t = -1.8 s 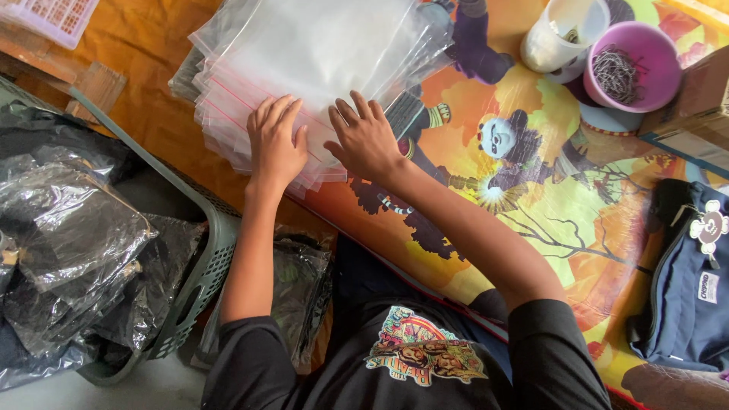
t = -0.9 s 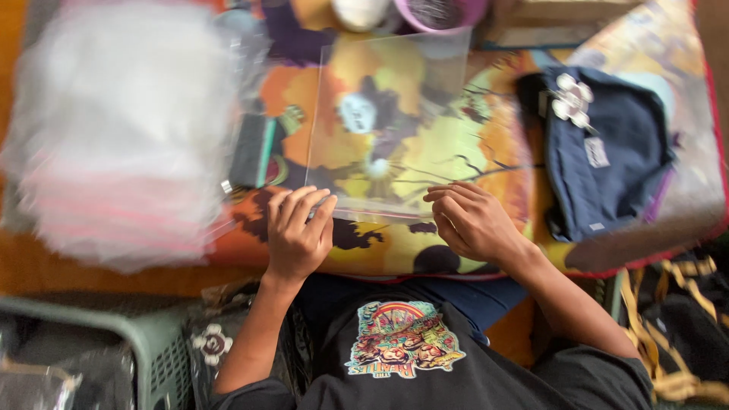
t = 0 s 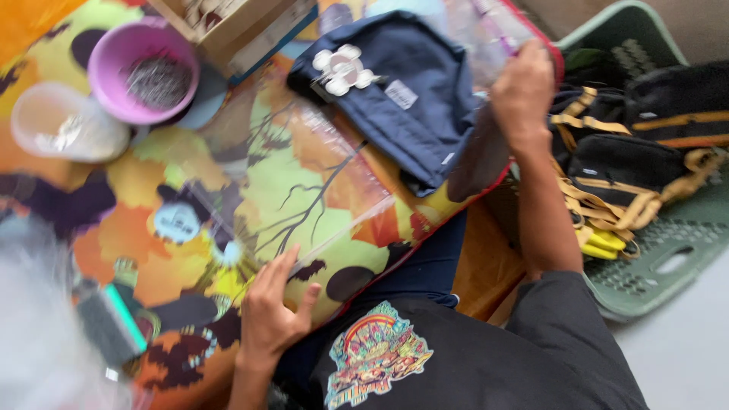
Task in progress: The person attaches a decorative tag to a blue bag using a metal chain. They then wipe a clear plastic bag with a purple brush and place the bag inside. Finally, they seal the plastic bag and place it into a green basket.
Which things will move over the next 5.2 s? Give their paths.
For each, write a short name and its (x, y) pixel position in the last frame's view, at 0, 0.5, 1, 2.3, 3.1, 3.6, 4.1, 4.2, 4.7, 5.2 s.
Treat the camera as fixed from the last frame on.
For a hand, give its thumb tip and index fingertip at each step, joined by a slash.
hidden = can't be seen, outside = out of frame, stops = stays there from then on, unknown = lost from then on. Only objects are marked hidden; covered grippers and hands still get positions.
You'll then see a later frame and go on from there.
purple toothbrush: (501, 38) (231, 241) (235, 337) (163, 203) (193, 253) (219, 216) (249, 155) (240, 181) (273, 238) (290, 257)
left hand: (313, 282)/(297, 246) (227, 251)/(208, 226) (221, 253)/(217, 222) (278, 287)/(217, 245) (277, 293)/(237, 255) stops
right hand: (510, 65)/(515, 62) (313, 202)/(289, 202) (323, 289)/(318, 289) (239, 169)/(225, 173) (276, 216)/(260, 220) (293, 190)/(267, 185) (302, 151)/(288, 141) (295, 168)/(284, 162) (343, 216)/(315, 208) (354, 236)/(333, 231)

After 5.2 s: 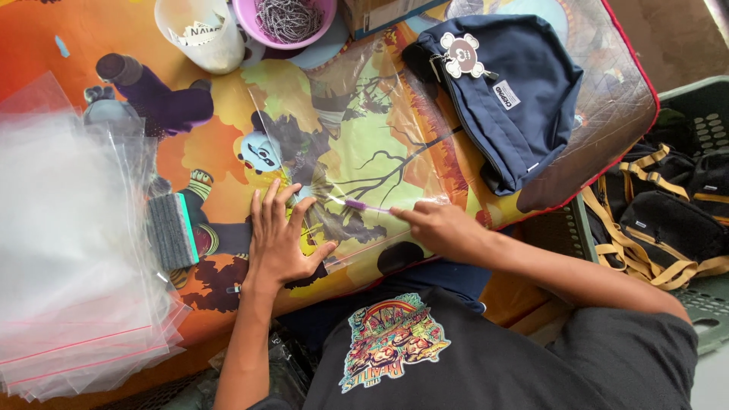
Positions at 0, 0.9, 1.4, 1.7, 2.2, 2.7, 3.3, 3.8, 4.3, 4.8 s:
purple toothbrush: (385, 211) (435, 230) (461, 235) (445, 219) (384, 262) (381, 232) (361, 229) (347, 209) (338, 189) (297, 107)
left hand: (338, 243)/(315, 201) (340, 244)/(318, 200) (343, 244)/(319, 200) (342, 244)/(319, 200) (337, 241)/(316, 202) (315, 235)/(316, 202) (320, 242)/(315, 202) (331, 254)/(312, 194) (333, 253)/(297, 189) (335, 253)/(296, 193)
right hand: (419, 217)/(401, 206) (448, 261)/(435, 239) (465, 267)/(462, 244) (453, 253)/(443, 234) (412, 276)/(395, 262) (402, 255)/(384, 241) (388, 249)/(373, 242) (372, 207)/(354, 208) (357, 184)/(344, 184) (318, 112)/(306, 114)

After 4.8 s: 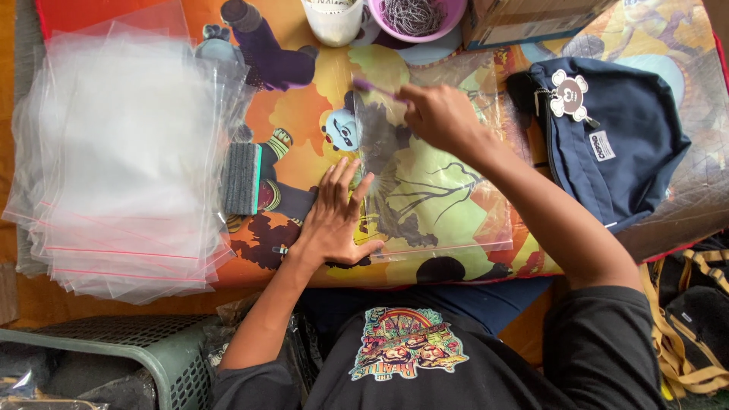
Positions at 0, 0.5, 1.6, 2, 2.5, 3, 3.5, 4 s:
purple toothbrush: (393, 96) (428, 87) (454, 116) (468, 111) (457, 167) (449, 205) (505, 221) (500, 265)
left hand: (384, 245)/(372, 177) (385, 247)/(381, 182) (387, 244)/(383, 183) (389, 245)/(383, 184) (389, 246)/(383, 186) (390, 245)/(385, 185) stops
right hand: (413, 106)/(399, 104) (444, 108)/(435, 103) (473, 141)/(465, 116) (471, 153)/(474, 118) (477, 192)/(469, 164) (471, 229)/(462, 203) (505, 254)/(503, 229) (500, 296)/(501, 274)

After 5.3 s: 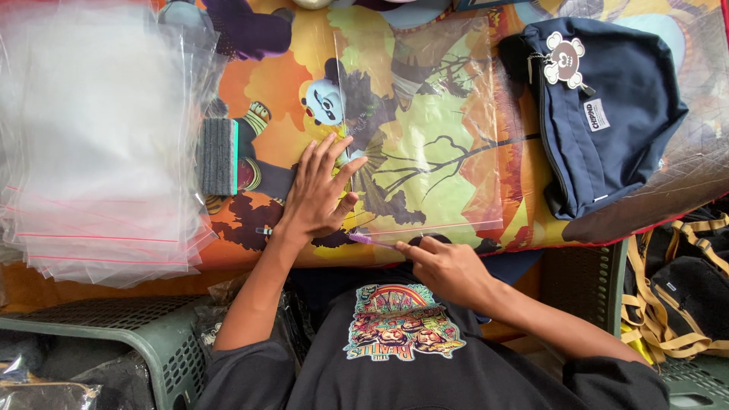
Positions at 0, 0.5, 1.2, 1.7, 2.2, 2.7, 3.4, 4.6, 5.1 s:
clear plastic zip bag: (418, 121) (418, 121) (418, 121) (418, 121) (419, 131) (422, 108) (406, 137) (407, 124) (407, 124)
purple toothbrush: (390, 245) (392, 160) (398, 143) (468, 161) (496, 131) (566, 121) (499, 106) (388, 172) (398, 171)
left hand: (359, 198)/(367, 159) (359, 217)/(360, 151) (360, 216)/(358, 150) (363, 218)/(375, 168) (367, 192)/(365, 193) (309, 101)/(318, 119) (368, 200)/(370, 162) (348, 159)/(359, 122) (359, 201)/(352, 131)
right hand: (422, 257)/(400, 245) (414, 168)/(397, 167) (430, 154)/(420, 148) (484, 184)/(478, 171) (488, 164)/(504, 150) (623, 209)/(527, 180) (470, 153)/(489, 146) (417, 194)/(394, 189) (433, 183)/(411, 183)

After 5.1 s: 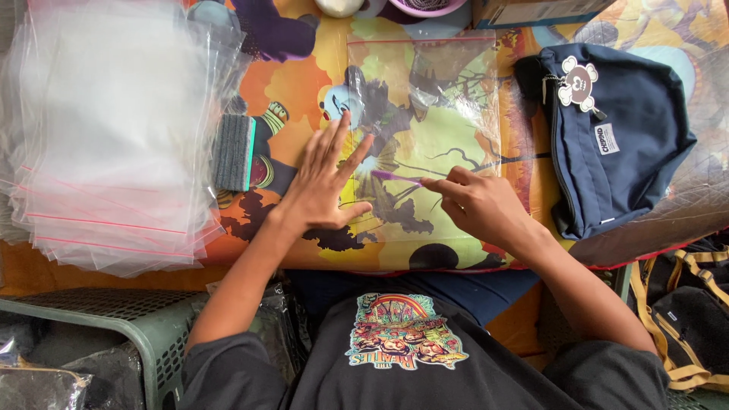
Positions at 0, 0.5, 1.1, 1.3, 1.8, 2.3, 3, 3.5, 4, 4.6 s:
purple toothbrush: (412, 180) (384, 54) (381, 54) (386, 91) (428, 55) (451, 73) (487, 77) (499, 80) (510, 119) (459, 204)
left hand: (372, 207)/(371, 138) (373, 215)/(357, 145) (374, 218)/(350, 141) (375, 218)/(345, 137) (374, 217)/(370, 155) stops
right hand: (446, 194)/(424, 192) (402, 68)/(392, 57) (406, 76)/(389, 65) (408, 113)/(389, 96) (448, 81)/(432, 68) (461, 109)/(449, 91) (493, 111)/(488, 92) (498, 123)/(496, 98) (508, 156)/(506, 134) (475, 231)/(469, 211)

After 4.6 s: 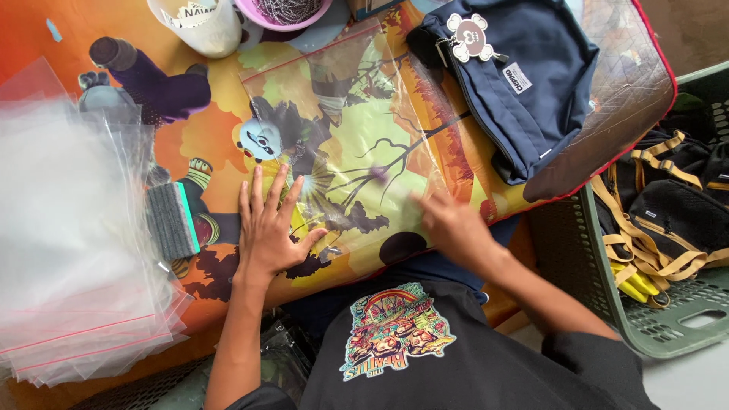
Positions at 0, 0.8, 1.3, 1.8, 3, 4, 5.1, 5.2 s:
purple toothbrush: (406, 191) (445, 235) (445, 231) (410, 226) (351, 259) (292, 109) (373, 82) (380, 61)
left hand: (330, 233)/(304, 178) (332, 232)/(306, 178) (333, 232)/(306, 178) (331, 233)/(305, 179) (316, 232)/(304, 181) (334, 247)/(278, 178) (332, 247)/(291, 174) (332, 246)/(290, 173)
right hand: (429, 212)/(417, 195) (463, 260)/(450, 242) (459, 258)/(447, 239) (430, 248)/(414, 238) (386, 261)/(361, 257) (324, 119)/(300, 110) (399, 110)/(378, 91) (403, 87)/(393, 68)

